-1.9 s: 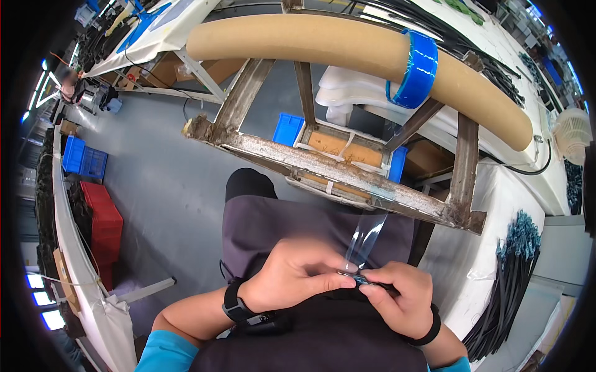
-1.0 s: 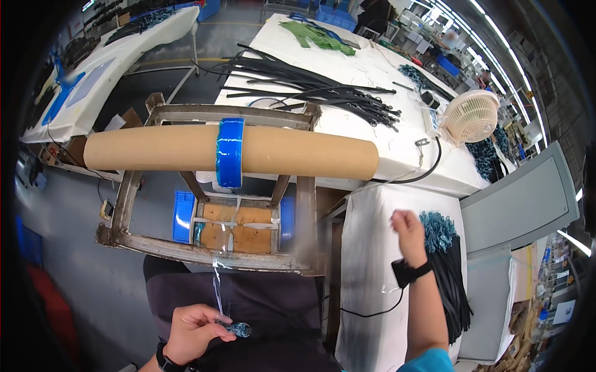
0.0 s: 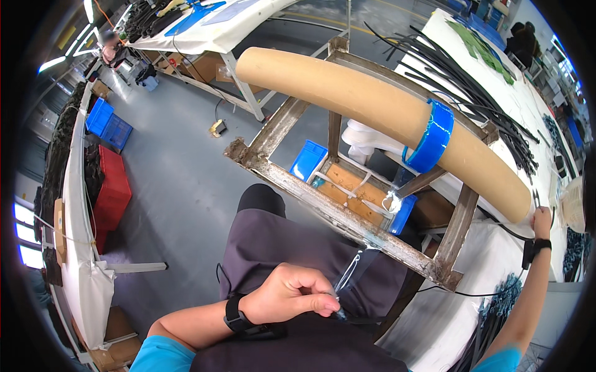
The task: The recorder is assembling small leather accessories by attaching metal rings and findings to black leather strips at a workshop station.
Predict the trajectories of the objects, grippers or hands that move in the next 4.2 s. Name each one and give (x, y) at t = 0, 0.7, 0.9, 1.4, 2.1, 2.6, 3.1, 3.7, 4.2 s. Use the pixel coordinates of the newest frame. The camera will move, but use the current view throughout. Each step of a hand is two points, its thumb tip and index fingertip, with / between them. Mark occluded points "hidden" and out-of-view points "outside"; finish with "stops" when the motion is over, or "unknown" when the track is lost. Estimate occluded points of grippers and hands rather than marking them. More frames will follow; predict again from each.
metal thread snips: (537, 200) (360, 303) (347, 299) (516, 227) (531, 200) stops
black leather strap with metal clasp: (345, 316) (343, 317) (342, 313) (325, 304) (450, 290) (479, 345) hidden (508, 327) (487, 365)
strip of clear blue-tinted film: (351, 272) (355, 270) (356, 265) (386, 186) hidden hidden hidden hidden hidden
left hand: (333, 308)/(330, 304) (327, 312)/(332, 307) (327, 311)/(333, 306) (310, 291)/(319, 287) (326, 283)/(320, 290) (395, 319)/(403, 309) (360, 269)/(363, 265) (337, 264)/(339, 262) (337, 256)/(336, 254)
right hand: (538, 212)/(539, 211) (372, 309)/(373, 311) (352, 302)/(356, 308) (520, 234)/(508, 240) (451, 292)/(458, 280) (477, 348)/(465, 339) unknown

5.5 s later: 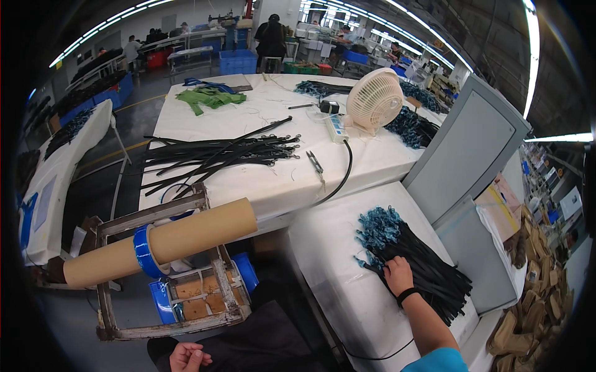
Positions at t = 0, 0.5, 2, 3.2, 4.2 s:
black leather strap with metal clasp: hidden hidden (341, 31) outside outside
left hand: (199, 352)/(201, 348) (202, 351)/(205, 348) (190, 355)/(196, 353) outside outside
right hand: (386, 269)/(387, 267) (375, 254)/(376, 254) (386, 18)/(365, 14) outside outside

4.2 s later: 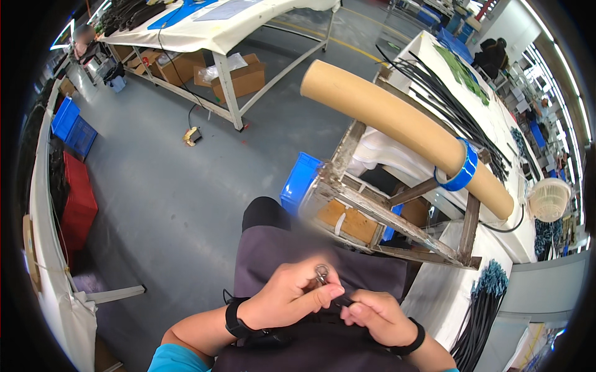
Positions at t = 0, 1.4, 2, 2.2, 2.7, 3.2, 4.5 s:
black leather strap with metal clasp: (341, 298) (414, 284) (408, 287) (413, 290) (407, 292) (407, 292) (400, 301)
left hand: (336, 290)/(333, 287) (392, 273)/(394, 264) (391, 306)/(392, 294) (388, 310)/(390, 300) (388, 314)/(394, 303) (386, 307)/(399, 301) (400, 291)/(402, 282)
right hand: (351, 307)/(345, 315) (406, 290)/(416, 277) (400, 293)/(410, 279) (410, 297)/(415, 283) (399, 299)/(408, 285) (399, 299)/(408, 285) (394, 309)/(406, 295)

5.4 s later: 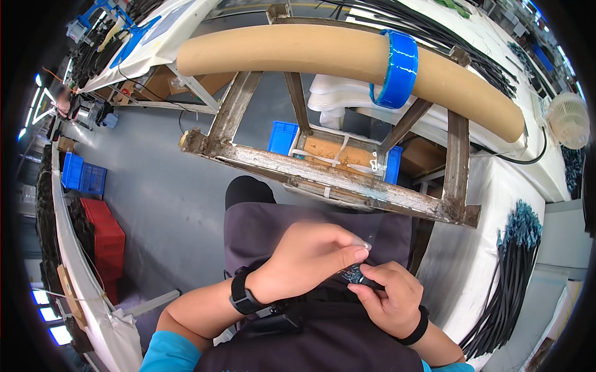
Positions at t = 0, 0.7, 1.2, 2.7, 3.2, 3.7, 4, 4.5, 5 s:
metal thread snips: hidden hidden hidden (530, 125) (530, 125) (517, 115) (521, 117) (472, 236) (359, 268)
black leather strap with metal clasp: (361, 276) (364, 275) (367, 275) (340, 273) (339, 273) (361, 276) (355, 276) (355, 275) (358, 283)
strip of clear blue-tinted film: (367, 236) (356, 242) (361, 240) (334, 221) (322, 224) (351, 237) (347, 238) (342, 235) (350, 236)
left hand: (353, 256)/(360, 248) (343, 265)/(347, 256) (343, 270)/(350, 262) (321, 259)/(321, 252) (319, 262)/(321, 253) (336, 288)/(342, 265) (332, 281)/(337, 265) (330, 281)/(336, 263) (338, 286)/(343, 269)
right hand: (351, 287)/(368, 268) (348, 282)/(363, 262) (355, 281)/(368, 270) (456, 257)/(449, 256) (499, 204)/(499, 200) (513, 121)/(517, 121) (521, 131)/(520, 130) (460, 243)/(439, 253) (362, 265)/(365, 264)

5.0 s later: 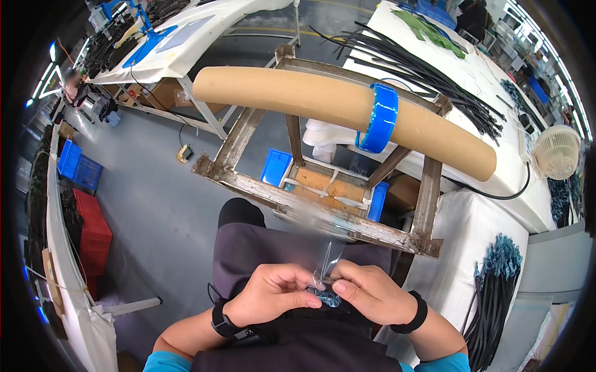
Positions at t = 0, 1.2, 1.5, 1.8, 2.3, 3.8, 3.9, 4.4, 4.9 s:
metal thread snips: (331, 282) (499, 154) (509, 161) stops
black leather strap with metal clasp: (332, 299) hidden hidden hidden hidden (492, 285) (494, 281) hidden hidden
left hand: (314, 301)/(319, 287) (299, 263)/(302, 265) (298, 259)/(300, 262) (317, 263)/(317, 267) (294, 297)/(293, 285) unknown
right hand: (336, 283)/(340, 284) (489, 163)/(496, 158) (506, 182)/(508, 177) (366, 300)/(376, 277) (310, 293)/(308, 284) (481, 283)/(486, 282) (481, 280)/(488, 278) (479, 275)/(480, 278) (479, 144)/(482, 140)

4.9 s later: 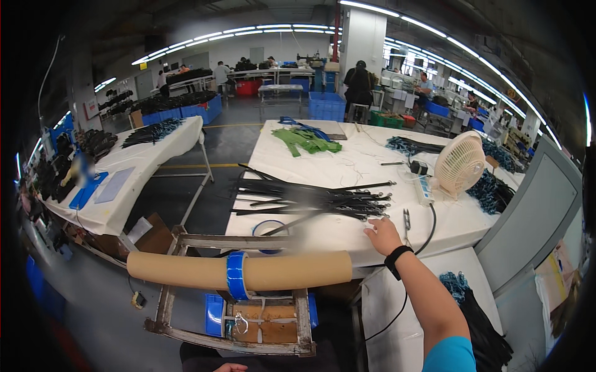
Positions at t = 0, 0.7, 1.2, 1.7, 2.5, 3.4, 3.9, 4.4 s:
black leather strap with metal clasp: hidden (368, 204) (380, 167) (494, 176) outside outside outside outside
strip of clear blue-tinted film: hidden hidden hidden hidden hidden (251, 326) (254, 350) (241, 365)
left hand: outside/(247, 369) outside/(246, 371) outside/(246, 371) outside outside outside (258, 367)/(258, 361) outside
right hand: (367, 230)/(370, 223) (368, 213)/(368, 213) (398, 175)/(399, 175) (519, 137)/(509, 127) outside outside outside outside

